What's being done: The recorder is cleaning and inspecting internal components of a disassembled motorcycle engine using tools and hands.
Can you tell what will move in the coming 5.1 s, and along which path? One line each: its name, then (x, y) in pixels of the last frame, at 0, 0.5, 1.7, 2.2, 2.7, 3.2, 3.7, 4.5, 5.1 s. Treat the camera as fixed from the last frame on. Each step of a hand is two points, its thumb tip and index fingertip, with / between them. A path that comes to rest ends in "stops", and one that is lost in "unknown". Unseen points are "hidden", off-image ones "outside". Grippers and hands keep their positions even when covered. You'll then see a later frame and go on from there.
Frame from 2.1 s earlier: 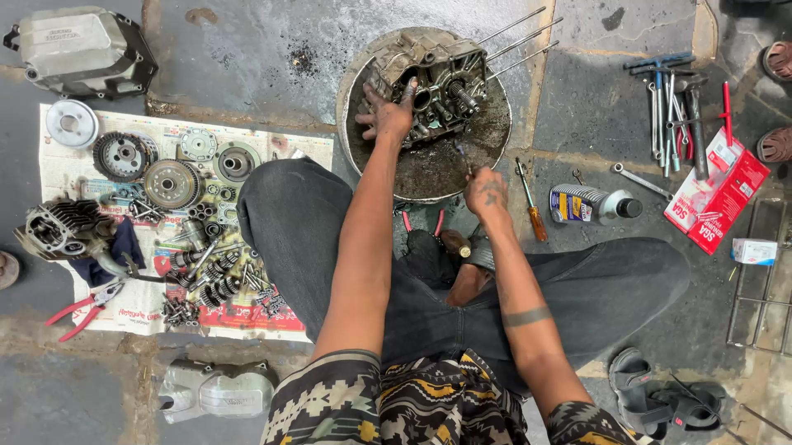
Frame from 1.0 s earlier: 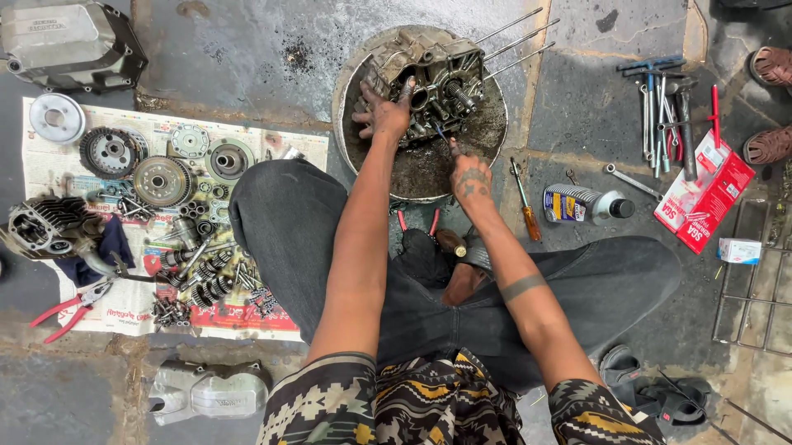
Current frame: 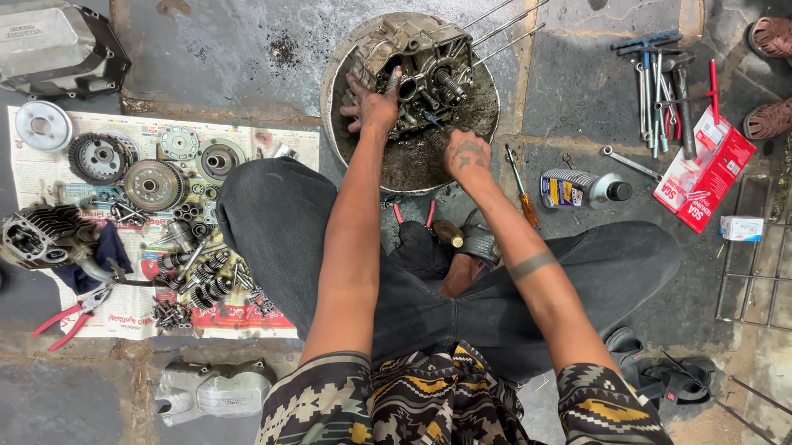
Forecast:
blue toothbrush: (442, 126) (437, 141) (408, 110) (398, 142) (409, 125) (429, 159) (414, 150) (421, 118) (414, 134)
left hand: (397, 73)/(343, 78) (397, 70)/(342, 71) (394, 71)/(338, 72) (389, 73)/(334, 73) (392, 72)/(340, 74) (393, 70)/(340, 72) (390, 69)/(337, 70) (388, 72)/(333, 68) (383, 82)/(337, 68)
right hand: (448, 140)/(445, 130) (439, 153)/(444, 149) (429, 121)/(411, 104) (397, 139)/(400, 144) (418, 148)/(414, 124) (428, 172)/(429, 167) (414, 154)/(416, 152) (438, 137)/(425, 120) (427, 147)/(420, 133)

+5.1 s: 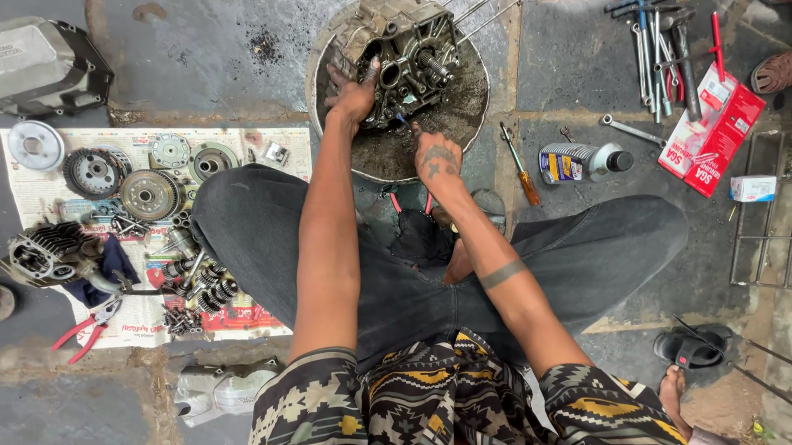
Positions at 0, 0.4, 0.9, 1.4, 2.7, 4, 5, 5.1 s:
blue toothbrush: (410, 125) (448, 118) (435, 109) (433, 109) (444, 97) (413, 122) (435, 105) (432, 107)
left hand: (372, 76)/(325, 67) (373, 66)/(321, 61) (373, 67)/(320, 66) (375, 64)/(319, 66) (377, 57)/(321, 60) (367, 75)/(319, 70) (370, 72)/(320, 70) (374, 67)/(322, 67)
right hand: (424, 137)/(415, 123) (453, 138)/(454, 125) (440, 118)/(443, 110) (435, 125)/(434, 116) (435, 116)/(434, 108) (413, 138)/(413, 136) (442, 122)/(439, 112) (441, 124)/(436, 112)

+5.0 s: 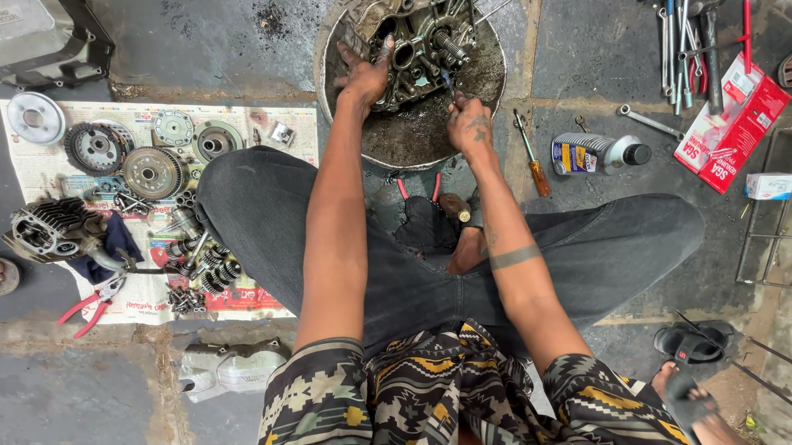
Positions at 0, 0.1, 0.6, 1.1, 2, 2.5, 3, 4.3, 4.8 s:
greasy metal engine crankcase with long studs: (412, 44) (411, 42) (413, 48) (413, 48) (413, 45) (413, 46) (411, 44) (410, 39) (412, 22)
blue toothbrush: (452, 90) (448, 92) (453, 100) (444, 92) (439, 102) (441, 101) (434, 47) (452, 99) (430, 104)
left hand: (385, 53)/(334, 49) (390, 48)/(337, 46) (392, 53)/(338, 54) (384, 62)/(337, 55) (393, 44)/(337, 48) (391, 51)/(338, 48) (392, 44)/(337, 52) (389, 42)/(335, 45) (407, 55)/(343, 32)
right hand: (458, 108)/(455, 97) (457, 111)/(452, 98) (457, 116)/(455, 104) (466, 108)/(454, 93) (440, 113)/(441, 115) (447, 120)/(448, 102) (435, 70)/(442, 52) (444, 123)/(456, 117) (429, 113)/(441, 107)

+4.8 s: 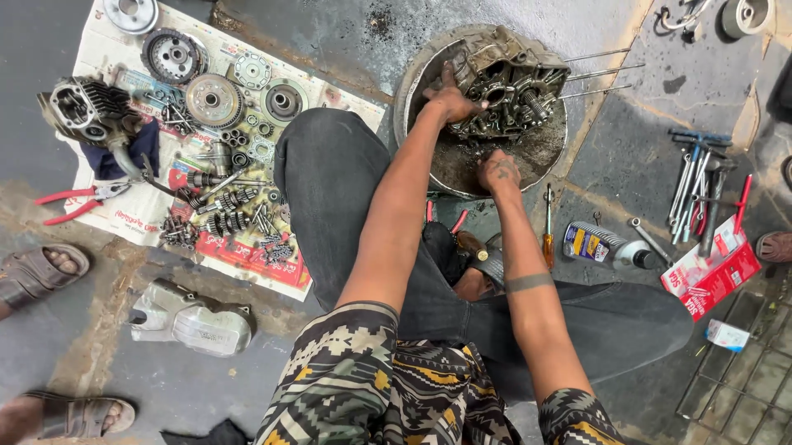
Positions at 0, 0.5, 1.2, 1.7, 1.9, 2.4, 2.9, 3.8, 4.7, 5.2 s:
greasy metal engine crankcase with long studs: (502, 84) (499, 99) (506, 100) (516, 99) (513, 91) (507, 90) (500, 89) (504, 99) (496, 102) (501, 105)
blue toothbrush: (483, 155) (512, 178) (497, 173) (501, 172) (500, 150) (473, 118) (475, 136) (516, 157) (486, 155) (494, 130)
left hand: (487, 107)/(441, 65) (485, 97)/(467, 35) (502, 62)/(469, 35) (452, 128)/(446, 106) (452, 119)/(446, 103) (451, 119)/(446, 106) (452, 130)/(443, 120) (453, 139)/(447, 105) (466, 153)/(442, 122) (470, 151)/(447, 123)
right hand: (479, 161)/(490, 161) (518, 202)/(526, 183) (499, 184)/(504, 173) (504, 185)/(508, 173) (498, 177)/(505, 158) (474, 161)/(479, 130) (495, 163)/(482, 146) (514, 165)/(517, 155) (512, 180)/(495, 158) (514, 125)/(501, 122)

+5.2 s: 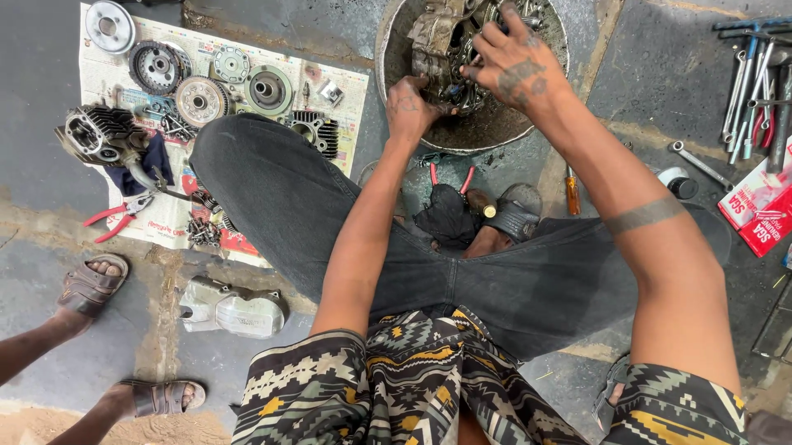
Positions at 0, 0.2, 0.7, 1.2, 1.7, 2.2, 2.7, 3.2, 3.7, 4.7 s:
greasy metal engine crankcase with long studs: (473, 47) (471, 48) (473, 48) (476, 13) (482, 20) (485, 16) (493, 22) (477, 37) (479, 38) (475, 32)
blue toothbrush: (465, 82) (464, 79) (461, 81) (448, 72) (469, 77) (488, 81) (507, 86) (518, 112) (517, 110) (459, 115)
left hand: (452, 107)/(422, 80) (449, 107)/(422, 81) (456, 108)/(426, 80) (463, 89)/(435, 59) (473, 87)/(433, 56) (470, 86)/(438, 65) (466, 93)/(437, 74) (446, 95)/(419, 78) (457, 103)/(406, 58) (466, 108)/(400, 43)
right hand: (486, 71)/(473, 69) (471, 66)/(478, 54) (477, 68)/(485, 61) (478, 46)/(481, 48) (469, 21)/(477, 27) (489, 38)/(492, 40) (526, 92)/(530, 77) (522, 135)/(526, 127) (518, 113)/(519, 110) (492, 136)/(488, 129)

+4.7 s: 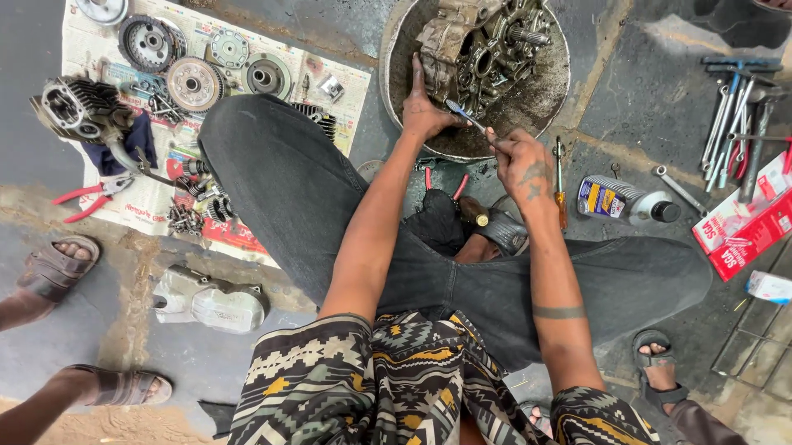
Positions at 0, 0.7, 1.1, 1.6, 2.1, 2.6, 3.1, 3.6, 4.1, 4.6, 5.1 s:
greasy metal engine crankcase with long studs: (480, 49) (476, 46) (482, 56) (487, 50) (478, 45) (475, 40) (475, 39) (485, 29) outside outside outside
blue toothbrush: (470, 120) (498, 143) (501, 151) (495, 122) stops
left hand: (466, 119)/(408, 53) (470, 101)/(412, 59) (465, 115)/(420, 51) (463, 119)/(431, 40) (461, 113)/(428, 37) (468, 102)/(418, 38) (464, 109)/(415, 64) (449, 96)/(417, 24) outside outside unknown
right hand: (492, 146)/(489, 139) (522, 153)/(522, 138) (514, 158)/(512, 146) (524, 130)/(526, 107) (512, 64)/outside (504, 61)/outside (506, 56)/(455, 2) (548, 54)/outside (488, 11)/outside (476, 30)/outside (466, 45)/(564, 6)

